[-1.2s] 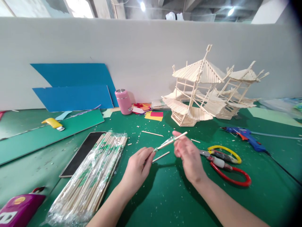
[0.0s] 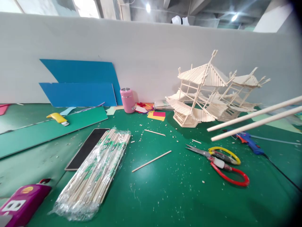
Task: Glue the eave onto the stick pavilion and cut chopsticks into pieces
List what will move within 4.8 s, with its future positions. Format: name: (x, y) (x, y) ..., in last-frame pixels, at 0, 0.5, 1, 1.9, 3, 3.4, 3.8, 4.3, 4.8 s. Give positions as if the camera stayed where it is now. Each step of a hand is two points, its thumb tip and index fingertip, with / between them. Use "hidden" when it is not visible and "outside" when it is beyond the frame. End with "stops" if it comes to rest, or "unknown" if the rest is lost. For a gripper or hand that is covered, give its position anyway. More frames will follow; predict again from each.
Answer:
short wooden stick: (151, 161) (151, 161) (151, 161) (151, 161) (158, 159) (157, 161) (158, 162) (156, 167) (155, 167)
wooden chopstick: hidden (225, 130) (188, 147) (187, 163) (185, 166) (160, 167) (161, 165) (158, 170) (157, 170)
wooden chopstick: hidden (224, 128) (187, 146) (162, 139) (156, 144) stops

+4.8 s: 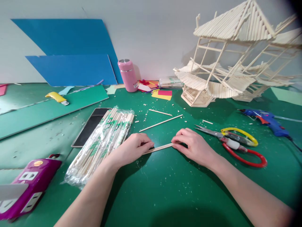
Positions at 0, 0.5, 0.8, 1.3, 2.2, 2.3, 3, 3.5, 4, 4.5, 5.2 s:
short wooden stick: (161, 147) (166, 145) (167, 145) (203, 141) (161, 147) (161, 147) (161, 147) (165, 146) (148, 151) stops
wooden chopstick: (163, 149) (167, 149) (167, 152) (166, 150) (161, 153) (161, 151) (162, 150) (166, 149) (150, 152) (179, 143) (180, 146)
left hand: (154, 144)/(151, 153) (156, 147)/(154, 151) (156, 143)/(153, 151) (155, 140)/(153, 148) (153, 140)/(152, 149) (153, 141)/(152, 149) (149, 144)/(146, 153) (161, 140)/(162, 140) (175, 151)/(174, 151) (170, 148)/(172, 151) (173, 150)/(174, 153)
right hand: (174, 145)/(173, 144) (179, 147)/(181, 149) (183, 148)/(187, 153) (196, 142)/(196, 143) (178, 148)/(173, 143) (178, 147)/(173, 144) (177, 145)/(174, 145) (177, 145)/(174, 145) (178, 145)/(175, 146) (190, 142)/(185, 138) (186, 145)/(189, 147)

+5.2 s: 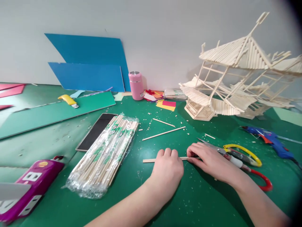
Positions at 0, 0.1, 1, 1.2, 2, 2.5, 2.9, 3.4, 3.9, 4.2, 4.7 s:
short wooden stick: (151, 160) (150, 160) (175, 132) (163, 149) (170, 139) (172, 141) (174, 143) (171, 152) (180, 166) (185, 176) (181, 166)
wooden chopstick: (183, 159) (182, 159) (178, 129) (165, 142) (174, 133) (176, 133) (178, 135) (176, 141) (197, 131) (189, 166) (185, 157)
left hand: (175, 162)/(176, 165) (175, 162)/(176, 166) (176, 141)/(178, 148) (167, 133)/(170, 133) (175, 142)/(180, 139) (177, 144)/(183, 142) (180, 146)/(186, 148) (178, 141)/(185, 134) (196, 146)/(203, 149) (202, 147)/(205, 150) (196, 135)/(198, 140)
right hand: (188, 158)/(192, 161) (188, 158)/(191, 160) (209, 127)/(208, 119) (184, 137)/(180, 138) (182, 145)/(176, 138) (179, 131)/(175, 131) (179, 131)/(177, 135) (179, 134)/(176, 136) (191, 140)/(190, 145) (219, 142)/(210, 135) (251, 174)/(238, 153)

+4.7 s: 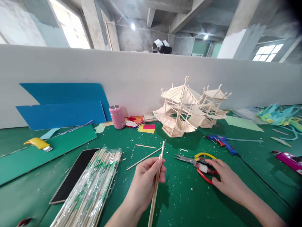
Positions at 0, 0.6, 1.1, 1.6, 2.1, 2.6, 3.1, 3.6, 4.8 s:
short wooden stick: (155, 188) (132, 173) (134, 173) (148, 183) (152, 177) (144, 170) (145, 169) (144, 169) (140, 175)
wooden chopstick: (158, 179) (166, 155) (167, 157) (156, 172) (155, 168) (144, 162) (144, 160) (144, 160) (145, 164)
left hand: (163, 160)/(166, 163) (162, 165)/(165, 156) (161, 166)/(165, 158) (166, 160)/(168, 173) (163, 155)/(167, 161) (145, 145)/(147, 145) (143, 144)/(145, 143) (145, 144)/(146, 143) (155, 150)/(157, 156)
right hand: (216, 177)/(205, 162) (165, 158)/(165, 164) (165, 156)/(166, 163) (165, 158)/(169, 164) (162, 153)/(163, 158) (154, 169)/(153, 178) (145, 184)/(145, 196) (144, 185)/(146, 196) (193, 175)/(193, 158)

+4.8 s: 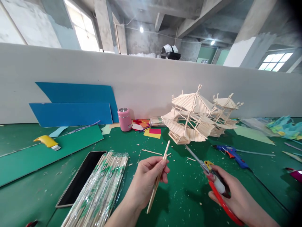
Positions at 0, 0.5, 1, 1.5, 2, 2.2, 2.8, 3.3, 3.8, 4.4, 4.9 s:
red and yellow scissors: (215, 180) (204, 182) (203, 183) (200, 186) (198, 190) (198, 190) (202, 197) (197, 193) (202, 201) (201, 205) (199, 207)
short wooden stick: (155, 187) hidden hidden hidden hidden hidden hidden (137, 190) (174, 187) (175, 189) (174, 191)
wooden chopstick: (159, 175) (169, 160) (174, 163) (174, 164) (176, 165) (176, 166) (181, 174) (176, 167) (182, 173) (181, 173) (180, 176)
left hand: (169, 161)/(170, 167) (173, 164)/(174, 171) (175, 168)/(178, 177) (173, 170)/(177, 180) (173, 170)/(178, 181) (175, 170)/(179, 180) (178, 178)/(182, 191) (173, 172)/(175, 179) (179, 174)/(176, 191) (180, 177)/(178, 192) (182, 178)/(177, 194)
right hand: (206, 190)/(205, 170) (201, 199)/(197, 171) (200, 200)/(195, 171) (196, 188)/(194, 182) (195, 197)/(195, 192) (192, 195)/(194, 191) (197, 199)/(194, 194) (192, 201)/(189, 191) (195, 210)/(190, 187) (193, 210)/(190, 198) (191, 212)/(187, 195)

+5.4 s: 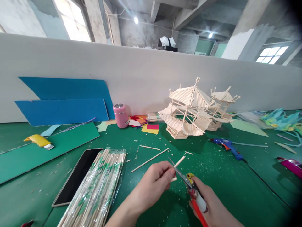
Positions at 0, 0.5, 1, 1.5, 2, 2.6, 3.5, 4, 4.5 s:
red and yellow scissors: (195, 195) (195, 194) (194, 192) (195, 195) (198, 197) (205, 186) (216, 187) stops
short wooden stick: (174, 180) (174, 177) (173, 174) (173, 176) (173, 182) (133, 177) (129, 173) (129, 175) (125, 173)
wooden chopstick: (176, 165) (176, 164) (175, 163) (176, 165) (179, 171) (173, 171) (132, 179) (133, 181) (126, 179)
left hand: (177, 170)/(175, 182) (176, 168)/(175, 179) (175, 166)/(173, 178) (177, 167)/(173, 176) (178, 172)/(173, 177) (171, 174)/(171, 184) (159, 175)/(165, 179) (161, 175)/(166, 179) (164, 169)/(165, 178)
right hand: (188, 200)/(185, 186) (187, 199)/(185, 182) (187, 197)/(185, 184) (187, 199)/(186, 185) (189, 199)/(191, 191) (207, 185)/(202, 169) (173, 172)/(172, 178) (174, 173)/(172, 180) (184, 195)/(184, 211)

